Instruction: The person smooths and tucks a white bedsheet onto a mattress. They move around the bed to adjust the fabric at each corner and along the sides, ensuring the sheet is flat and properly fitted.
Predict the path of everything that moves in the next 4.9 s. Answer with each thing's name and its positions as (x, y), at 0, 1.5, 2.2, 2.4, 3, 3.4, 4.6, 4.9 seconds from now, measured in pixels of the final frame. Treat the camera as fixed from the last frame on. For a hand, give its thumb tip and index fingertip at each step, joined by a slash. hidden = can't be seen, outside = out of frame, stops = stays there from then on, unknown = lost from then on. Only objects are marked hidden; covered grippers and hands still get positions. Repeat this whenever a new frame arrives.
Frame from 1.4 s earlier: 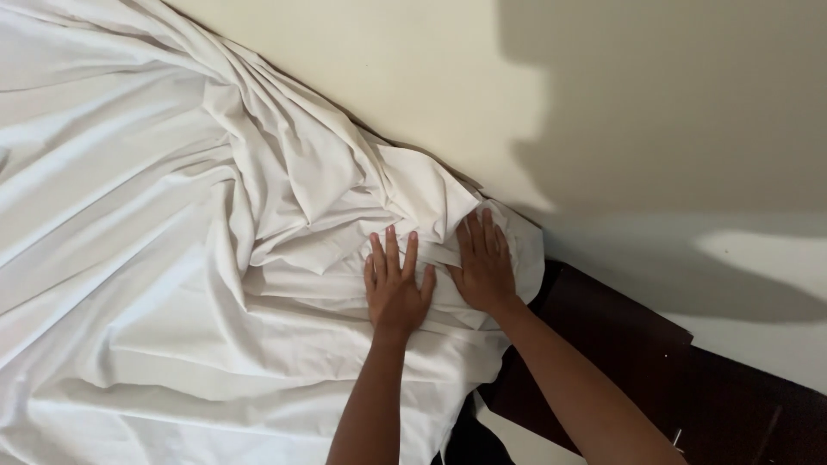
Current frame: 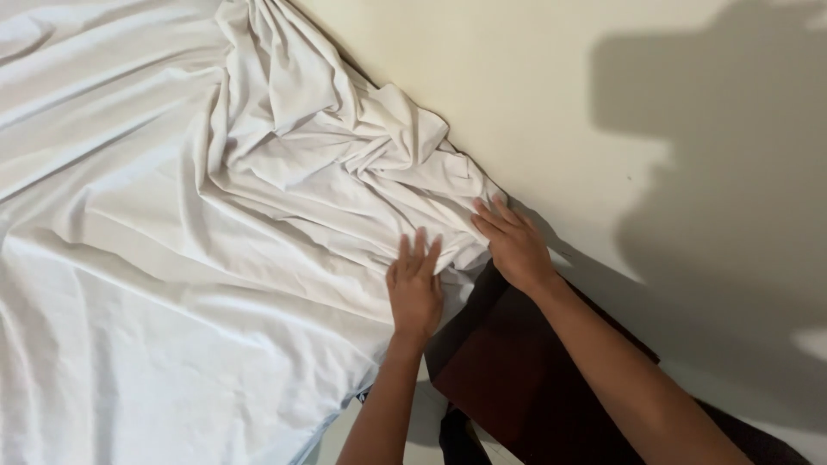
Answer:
white bedsheet: (194, 220) (134, 288) (122, 320) (133, 303) (109, 303) (95, 321) (76, 422) (73, 404)
left hand: (436, 273)/(439, 237) (325, 339)/(321, 304) (310, 426)/(317, 408) (313, 438)/(318, 417) (337, 391)/(338, 368) (324, 413)/(314, 377) (261, 458)/(255, 427) (263, 450)/(257, 421)
right hand: (498, 240)/(475, 220) (353, 354)/(347, 309) (330, 422)/(324, 394) (328, 434)/(323, 405) (351, 388)/(341, 362) (344, 376)/(340, 346) (274, 439)/(270, 412) (272, 436)/(270, 408)

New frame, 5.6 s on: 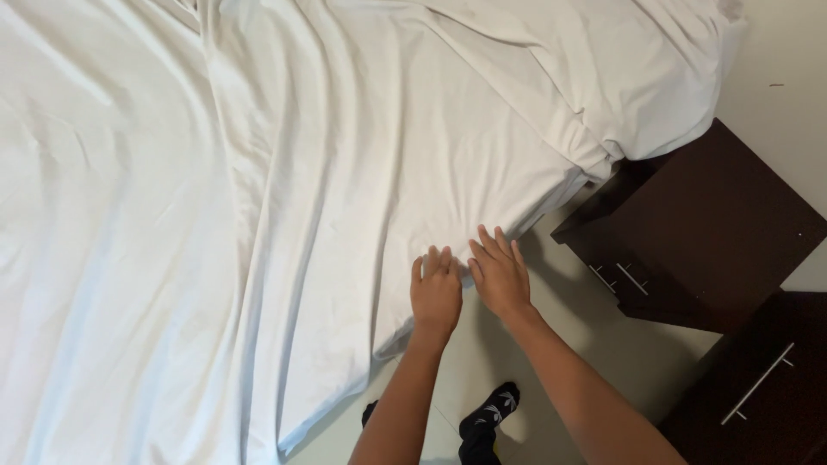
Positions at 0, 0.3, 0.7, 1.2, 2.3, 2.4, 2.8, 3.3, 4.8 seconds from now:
white bedsheet: (265, 181) (263, 188) (254, 194) (260, 198) (215, 172) (160, 159) stops
left hand: (451, 276)/(452, 260) (423, 282)/(408, 247) (365, 285)/(359, 260) (391, 299)/(387, 274) (269, 422)/(271, 387) (241, 445)/(246, 407) outside outside outside
right hand: (470, 262)/(472, 244) (457, 267)/(470, 242) (448, 278)/(464, 249) (415, 307)/(442, 257) (351, 419)/(362, 376) (346, 448)/(362, 402) outside outside outside

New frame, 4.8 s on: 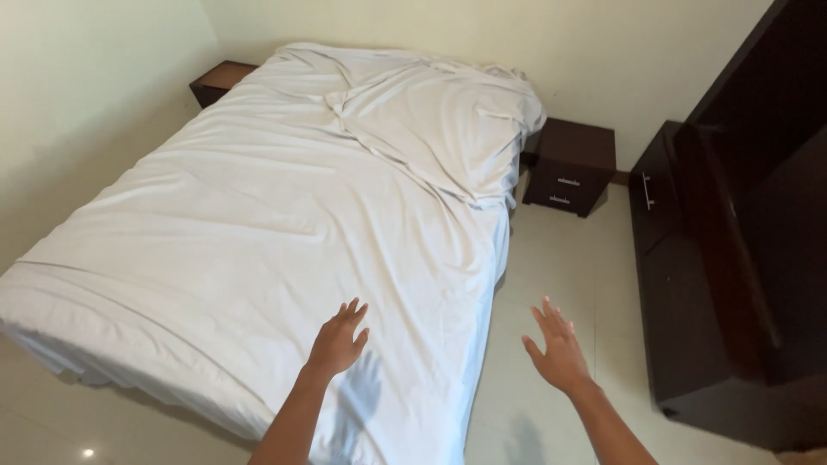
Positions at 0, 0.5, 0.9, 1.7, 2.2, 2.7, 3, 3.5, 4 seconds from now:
white bedsheet: (310, 220) (310, 220) (310, 220) (310, 220) (310, 220) (310, 220) (310, 220) (310, 220) (278, 232)
left hand: (365, 331)/(364, 307) (318, 364)/(319, 339) (223, 376)/(224, 351) outside (23, 355)/(27, 329) (66, 307)/(70, 288) (91, 284)/(99, 268) (153, 248)/(161, 233) (187, 229)/(186, 230)
right hand: (524, 336)/(534, 304) (475, 369)/(484, 337) (390, 350)/(395, 318) (225, 328)/(231, 300) (210, 298)/(216, 274) (218, 280)/(227, 259) (213, 265)/(224, 247) (212, 246)/(223, 231) (219, 238)/(223, 227)

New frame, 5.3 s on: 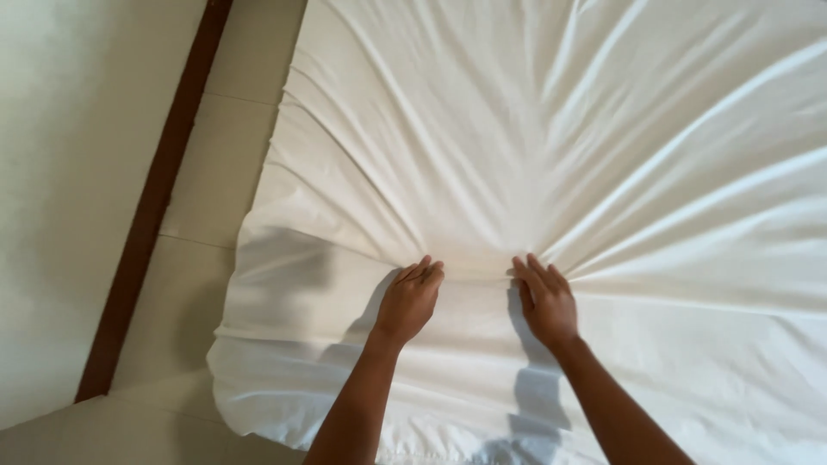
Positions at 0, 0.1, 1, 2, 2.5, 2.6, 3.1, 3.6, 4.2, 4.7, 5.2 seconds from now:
white bedsheet: (536, 213) (531, 226) (509, 218) (492, 227) (490, 236) (489, 236) (495, 242) (493, 251) (495, 261) (497, 247) (513, 244)
left hand: (435, 282)/(439, 272) (417, 283)/(421, 272) (323, 254)/(309, 220) (327, 255)/(313, 220) (323, 250)/(311, 216) (322, 250)/(311, 217) (294, 241)/(279, 206) (279, 223)/(287, 193) (294, 247)/(300, 222) (270, 260)/(275, 238) (319, 256)/(314, 213)
right hand: (520, 280)/(515, 261) (508, 283)/(509, 256) (386, 246)/(371, 199) (384, 236)/(369, 195) (344, 224)/(335, 183) (336, 221)/(331, 184) (336, 220)/(338, 190) (340, 227)/(338, 191) (350, 223)/(352, 188) (346, 263)/(324, 217) (346, 254)/(337, 211)

